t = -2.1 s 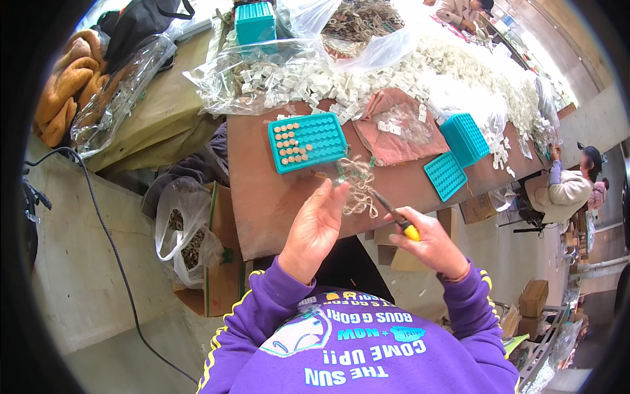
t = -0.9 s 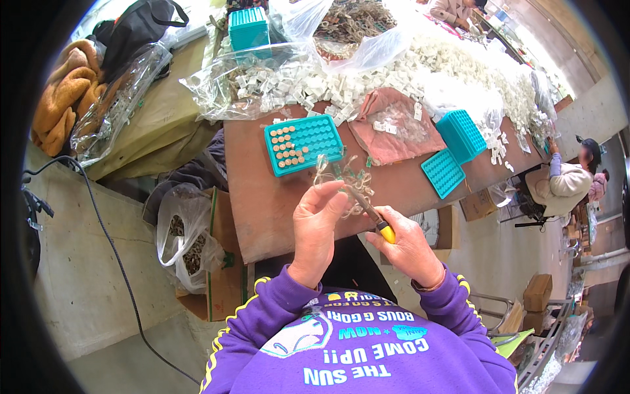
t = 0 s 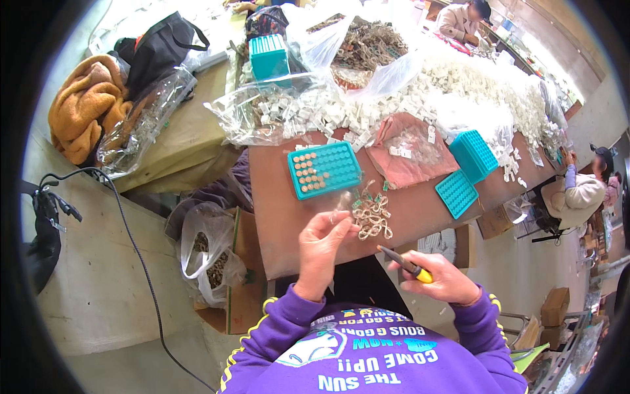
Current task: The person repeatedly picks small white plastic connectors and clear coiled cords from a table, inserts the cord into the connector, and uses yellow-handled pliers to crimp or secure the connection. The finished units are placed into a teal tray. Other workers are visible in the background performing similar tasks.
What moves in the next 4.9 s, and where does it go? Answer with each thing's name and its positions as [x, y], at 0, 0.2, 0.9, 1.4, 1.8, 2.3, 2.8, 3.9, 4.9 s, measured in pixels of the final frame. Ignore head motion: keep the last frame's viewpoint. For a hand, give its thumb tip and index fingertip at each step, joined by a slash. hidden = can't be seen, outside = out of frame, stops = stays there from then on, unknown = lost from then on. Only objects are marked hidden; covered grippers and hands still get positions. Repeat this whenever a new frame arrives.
yellow-handled pliers: [408, 266] [426, 279] [425, 305] [426, 302] [424, 302] [450, 265] [458, 210] [434, 253] [426, 257]
bundle of coiled cords: hidden hidden [344, 88] [349, 77] [342, 44] [361, 126] [397, 224] [396, 249] [399, 250]
coiled cord with green connector: [343, 203] [356, 202] hidden hidden hidden hidden hidden hidden hidden
left hand: [346, 223]/[346, 214] [340, 224]/[335, 202] [341, 78]/[343, 79] [337, 74]/[338, 67] [347, 28]/[348, 31] [363, 130]/[361, 122] [382, 222]/[398, 193] [387, 243]/[404, 226] [391, 242]/[406, 223]
right hand: [403, 291]/[394, 271] [430, 295]/[430, 278] [421, 318]/[426, 307] [420, 314]/[427, 303] [420, 314]/[426, 302] [442, 279]/[446, 261] [434, 214]/[443, 190] [427, 267]/[431, 243] [411, 277]/[409, 257]

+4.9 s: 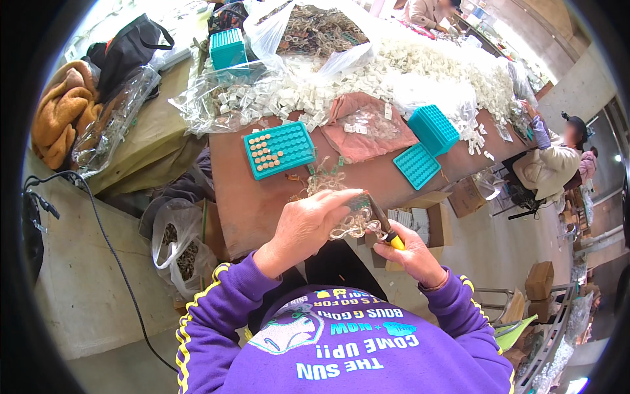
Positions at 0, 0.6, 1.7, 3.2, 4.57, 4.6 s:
yellow-handled pliers: [386, 227] [406, 241] [375, 180] [373, 159] [368, 153] [368, 153]
bundle of coiled cords: [354, 219] [341, 212] [340, 191] [340, 179] [335, 176] [335, 176]
left hand: [346, 211]/[359, 191] [336, 207]/[339, 185] [332, 179]/[325, 173] [333, 163]/[329, 157] [325, 166]/[326, 155] [325, 167]/[327, 156]
right hand: [373, 248]/[369, 228] [401, 257]/[394, 234] [396, 193]/[389, 178] [396, 167]/[383, 155] [392, 156]/[379, 145] [392, 157]/[379, 147]

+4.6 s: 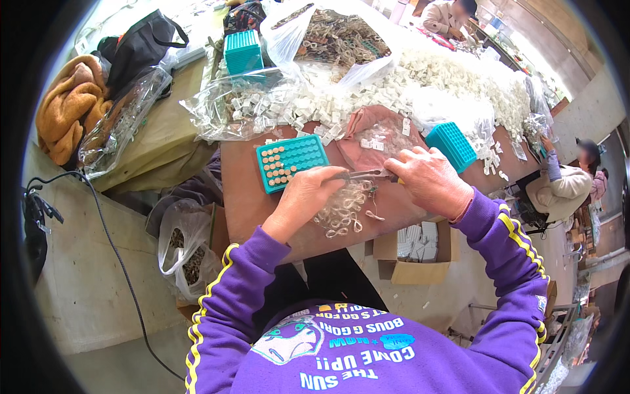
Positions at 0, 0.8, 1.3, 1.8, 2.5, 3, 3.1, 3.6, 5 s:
yellow-handled pliers: [384, 173] [378, 186] [381, 179] [387, 169] [386, 170] [374, 181] [372, 183] [380, 181] [373, 184]
left hand: [339, 184]/[341, 172] [341, 186]/[337, 177] [339, 186]/[334, 177] [333, 183]/[326, 171] [330, 181]/[324, 169] [332, 180]/[332, 169] [331, 179]/[330, 167] [332, 183]/[332, 170] [327, 179]/[325, 171]
right hand: [408, 179]/[396, 167] [397, 198]/[390, 184] [405, 185]/[392, 173] [408, 179]/[395, 164] [410, 177]/[395, 161] [393, 188]/[383, 175] [392, 190]/[383, 176] [395, 187]/[383, 172] [388, 196]/[381, 180]

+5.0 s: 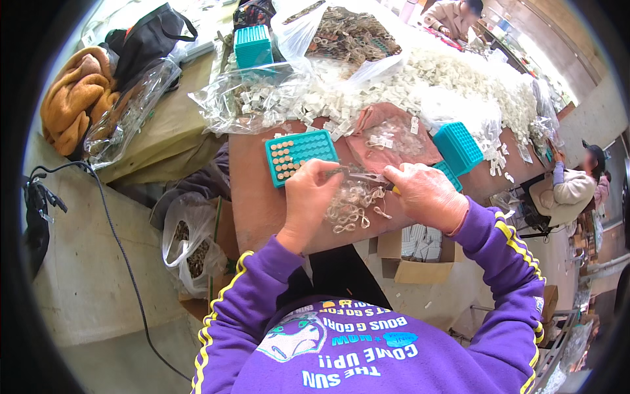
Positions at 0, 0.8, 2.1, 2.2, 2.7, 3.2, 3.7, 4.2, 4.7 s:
yellow-handled pliers: [382, 180] [401, 163] [389, 179] [389, 180] [388, 179] [401, 179] [382, 200] [379, 204] [386, 219]
figure-eight coiled cord: hidden hidden hidden hidden [322, 178] [339, 182] [348, 212] [343, 216] [332, 202]
left hand: [336, 174]/[334, 167] [332, 169]/[330, 159] [341, 166]/[346, 156] [336, 163]/[348, 154] [306, 149]/[319, 147] [323, 186]/[326, 177] [340, 220]/[344, 214] [340, 240]/[343, 222] [323, 227]/[326, 214]
right hand: [396, 193]/[390, 177] [416, 171]/[408, 158] [400, 188]/[389, 171] [397, 191]/[387, 174] [396, 188]/[387, 170] [386, 196]/[387, 175] [363, 207]/[363, 193] [363, 215]/[357, 196] [369, 225]/[368, 211]

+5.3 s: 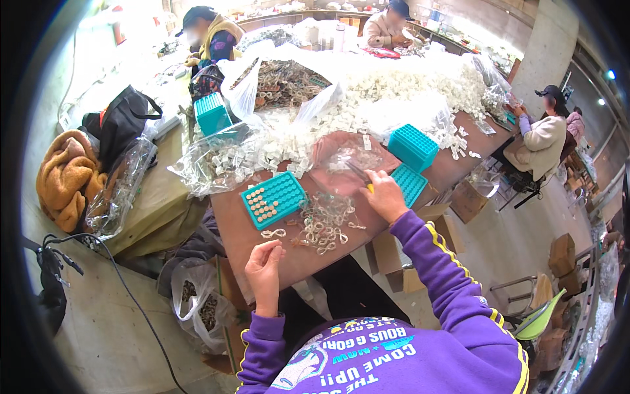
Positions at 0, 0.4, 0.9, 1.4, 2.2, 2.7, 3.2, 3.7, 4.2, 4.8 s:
yellow-handled pliers: [364, 179] [354, 173] [362, 186] [362, 186] [362, 186] [362, 186] [358, 192] [365, 184] [312, 227] [329, 276]
figure-eight coiled cord: [273, 233] [279, 231] [283, 234] [290, 246] [269, 256] [275, 239] [278, 241] [264, 245] [276, 256] [313, 252]
left hand: [278, 248]/[277, 243] [282, 247]/[281, 242] [287, 248]/[286, 244] [285, 259]/[285, 256] [270, 266]/[271, 264] [278, 254]/[279, 253] [279, 254]/[278, 253] [270, 257]/[272, 255] [295, 254]/[294, 253] [315, 267]/[320, 267]
right hand: [363, 189]/[368, 171] [352, 182]/[361, 164] [359, 280]/[364, 280] [323, 319]/[321, 317] [303, 303]/[300, 303] [373, 270]/[368, 265] [373, 184]/[374, 183] [381, 181]/[377, 173] [318, 238]/[304, 232] [338, 272]/[306, 276]

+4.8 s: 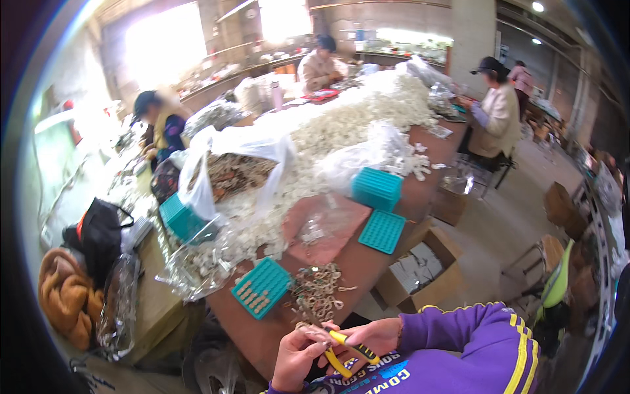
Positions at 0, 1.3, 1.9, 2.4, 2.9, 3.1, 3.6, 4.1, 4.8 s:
yellow-handled pliers: [337, 344] [355, 318] [360, 319] [376, 313] [413, 318] [408, 325] [401, 329] [406, 330] [413, 321]
figure-eight coiled cord: [313, 333] [305, 289] [311, 287] [306, 295] [306, 306] [306, 307] [296, 306] hidden hidden
left hand: [320, 344]/[324, 342] [313, 306]/[316, 300] [318, 305]/[321, 300] [309, 310]/[311, 307] [299, 318]/[293, 313] [299, 319]/[294, 314] [287, 324]/[276, 313] [272, 260]/[269, 252] [305, 235]/[307, 230]
right hand: [343, 339]/[316, 350] [355, 334]/[344, 314] [356, 338]/[347, 318] [374, 334]/[363, 318] [412, 333]/[409, 324] [400, 328]/[396, 324] [397, 329]/[388, 327] [403, 328]/[393, 326] [410, 318]/[404, 310]

